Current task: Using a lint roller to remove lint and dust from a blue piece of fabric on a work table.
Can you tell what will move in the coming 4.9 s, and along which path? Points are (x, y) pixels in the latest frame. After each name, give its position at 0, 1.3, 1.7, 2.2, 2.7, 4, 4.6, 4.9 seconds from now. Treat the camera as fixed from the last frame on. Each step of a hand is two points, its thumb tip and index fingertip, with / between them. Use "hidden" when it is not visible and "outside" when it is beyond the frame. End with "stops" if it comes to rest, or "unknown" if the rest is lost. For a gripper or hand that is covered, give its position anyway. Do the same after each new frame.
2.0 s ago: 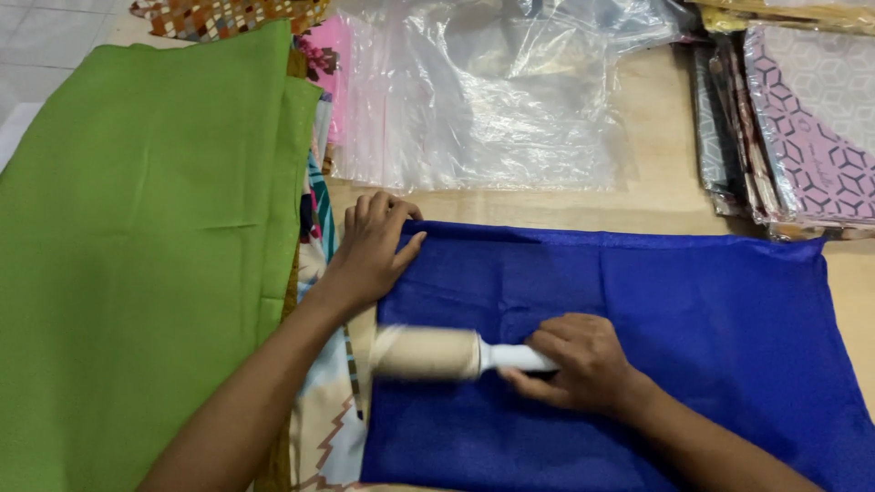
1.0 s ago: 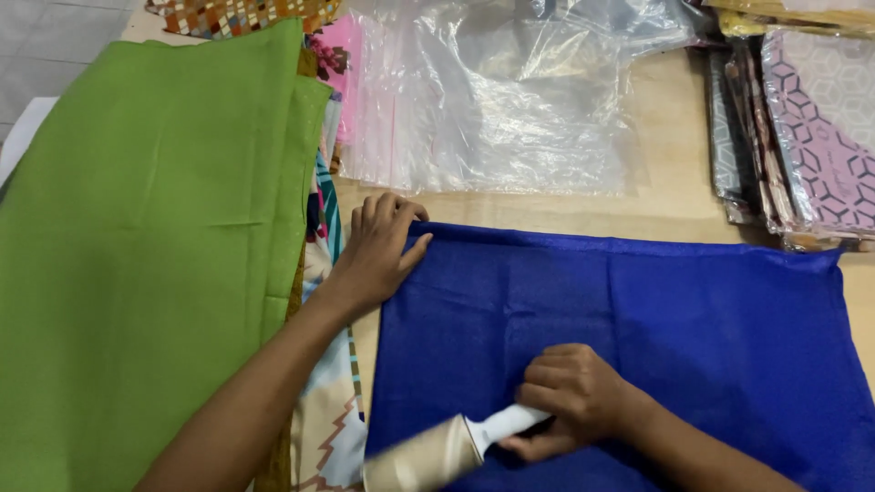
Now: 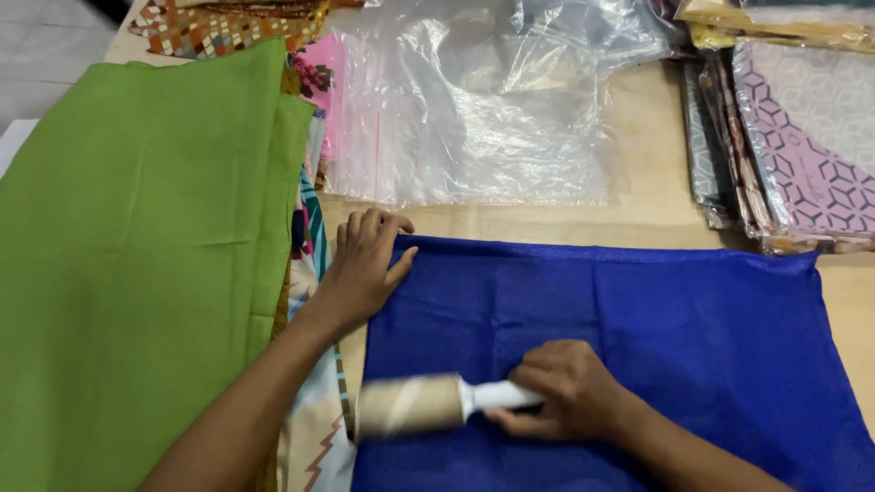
lint roller with white handle: (442, 402) (445, 451) (444, 383) (529, 242) (570, 213) (791, 320) (836, 330) (859, 336)
left hand: (414, 251)/(410, 235) (416, 250)/(409, 236) (414, 251)/(407, 238) (417, 247)/(407, 236) (431, 257)/(423, 226) (431, 269)/(427, 253) (419, 271)/(401, 277) (418, 272)/(401, 276)
right hand: (488, 413)/(523, 394) (487, 441)/(519, 411) (493, 394)/(522, 378) (557, 286)/(534, 308) (589, 276)/(569, 295) (799, 373)/(820, 349) (842, 379)/(863, 364) (855, 381)/outside

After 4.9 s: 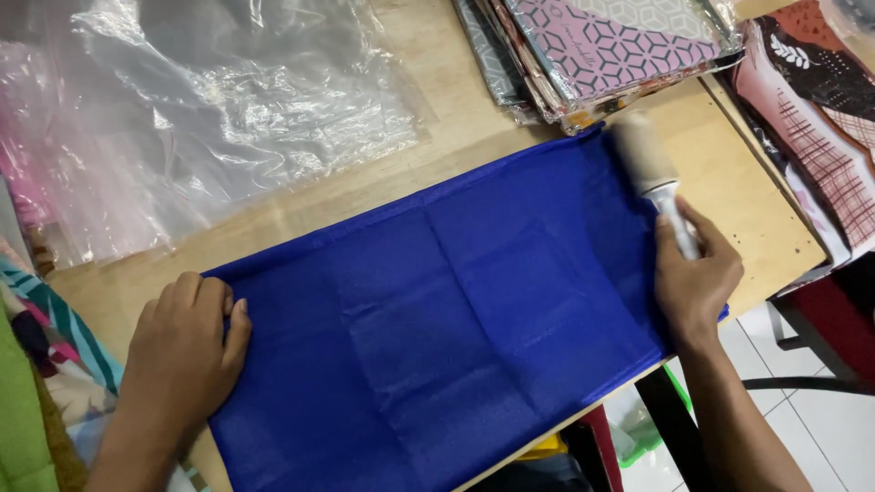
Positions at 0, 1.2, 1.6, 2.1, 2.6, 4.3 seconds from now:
lint roller with white handle: (655, 179) (589, 298) (550, 380) (544, 382) (698, 307) (710, 191)
left hand: (242, 306)/(226, 318) (287, 330)/(266, 350) (295, 334)/(272, 355) (438, 461)/(392, 473) outside/(398, 491) outside/(401, 482)
right hand: (662, 220)/(674, 200) (615, 360)/(621, 337) (576, 432)/(572, 404) (579, 448)/(575, 408) (720, 357)/(729, 332) (724, 240)/(748, 215)

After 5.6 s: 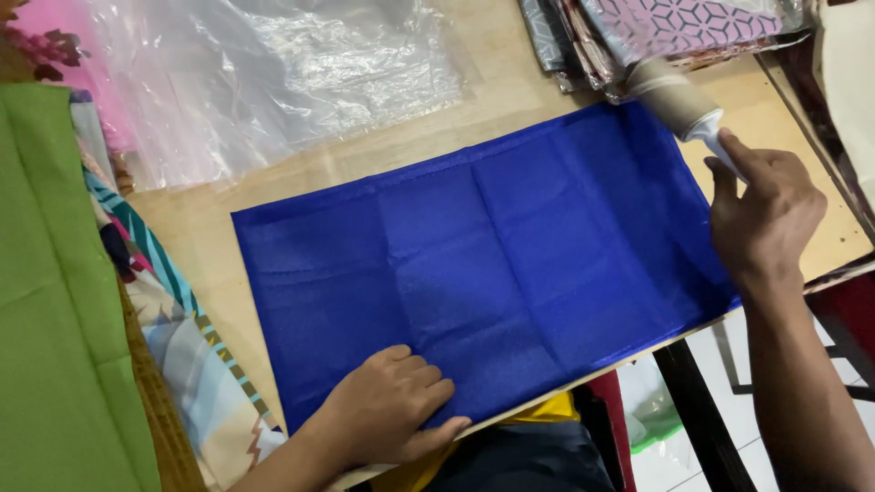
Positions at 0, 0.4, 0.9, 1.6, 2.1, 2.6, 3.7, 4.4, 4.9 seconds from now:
lint roller with white handle: (693, 116) (685, 110) (713, 121) (825, 189) (810, 233) (835, 229) (826, 174) (639, 148) (644, 145)
folded blue fabric: (485, 267) (485, 267) (485, 267) (485, 267) (472, 265) (481, 271) (504, 270) stops
left hand: (469, 421)/(435, 407) (470, 421)/(434, 408) (469, 422)/(431, 411) (468, 425)/(426, 413) (466, 431)/(425, 410) (470, 445)/(425, 416) (371, 334)/(357, 297) (322, 252)/(272, 190) (319, 255)/(269, 195)
right hand: (716, 161)/(723, 132) (711, 151)/(713, 127) (712, 167)/(721, 142) (787, 244)/(826, 289) (750, 280)/(767, 315) (764, 294)/(797, 325) (823, 234)/(804, 257) (670, 211)/(669, 197) (686, 208)/(689, 184)

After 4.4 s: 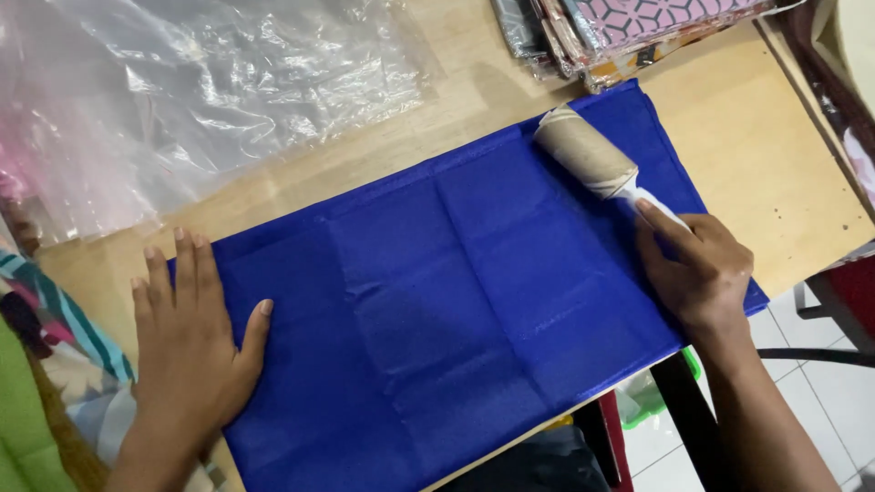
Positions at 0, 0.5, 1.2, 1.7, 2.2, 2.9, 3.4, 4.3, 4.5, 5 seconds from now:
lint roller with white handle: (612, 175) (618, 173) (253, 140) (256, 116) stops
folded blue fabric: (472, 294) (472, 294) (472, 294) (472, 294) (487, 300) (425, 184) (437, 152) (468, 306) (466, 309) (469, 296)
left hand: (266, 303)/(200, 237) (265, 304)/(197, 242) (200, 287)/(166, 243) (212, 265)/(203, 245) (201, 279)/(207, 276) outside (116, 489)/(125, 448) outside (273, 484)/(269, 419) (244, 304)/(204, 244)
right hand: (655, 217)/(653, 204) (672, 214)/(675, 189) (454, 97)/(440, 52) (543, 141)/(503, 105) (574, 146)/(574, 116) unknown

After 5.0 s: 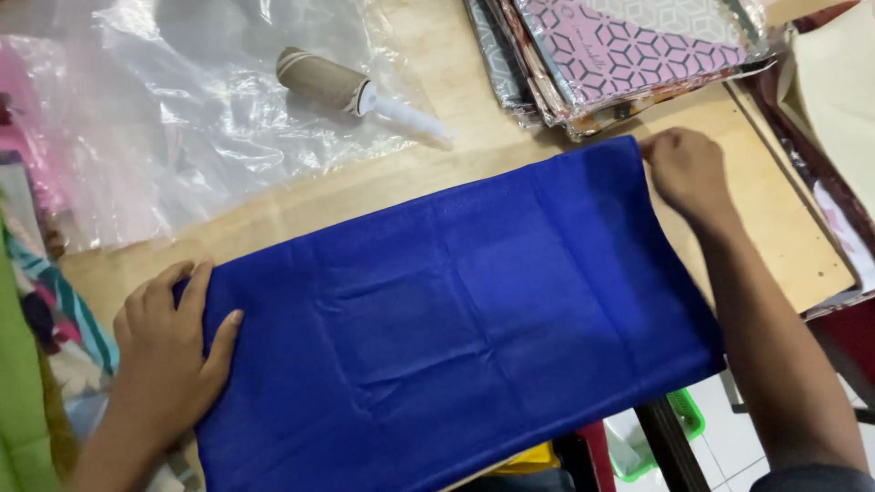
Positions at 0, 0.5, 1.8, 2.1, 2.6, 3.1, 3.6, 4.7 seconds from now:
lint roller with white handle: (353, 93) (353, 93) (328, 275) (335, 453) (343, 484) (329, 385) (411, 258) (553, 219)
left hand: (237, 319)/(207, 261) (227, 325)/(200, 264) (193, 301)/(203, 270) (216, 300)/(199, 256) (212, 298)/(227, 256) (216, 299)/(201, 246) (276, 330)/(233, 263) (275, 330)/(236, 256)
right hand: (658, 138)/(641, 155) (596, 186)/(609, 137) (385, 275)/(379, 239) (391, 422)/(379, 389) (393, 444)/(388, 396) (378, 368)/(387, 333) (462, 303)/(444, 260) (583, 259)/(585, 235)

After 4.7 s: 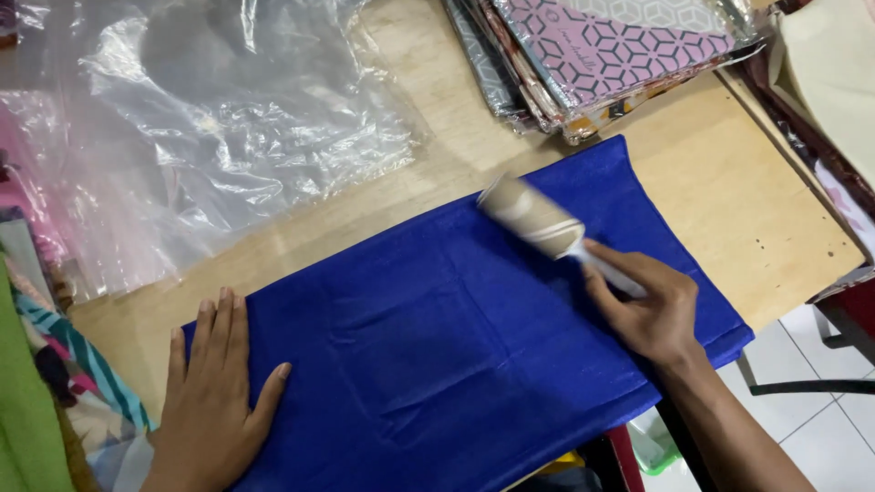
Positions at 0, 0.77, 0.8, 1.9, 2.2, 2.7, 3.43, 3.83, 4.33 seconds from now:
lint roller with white handle: (555, 232) (588, 203) (577, 214) (639, 209) (679, 194) (659, 202) (642, 211) (641, 204) (657, 191)
right hand: (589, 269)/(589, 244) (610, 248)/(620, 244) (603, 256)/(614, 249) (670, 257)/(683, 245) (696, 241)/(704, 241) (684, 248)/(693, 243) (682, 237)/(692, 256) (668, 232)/(687, 247) (684, 229)/(692, 236)

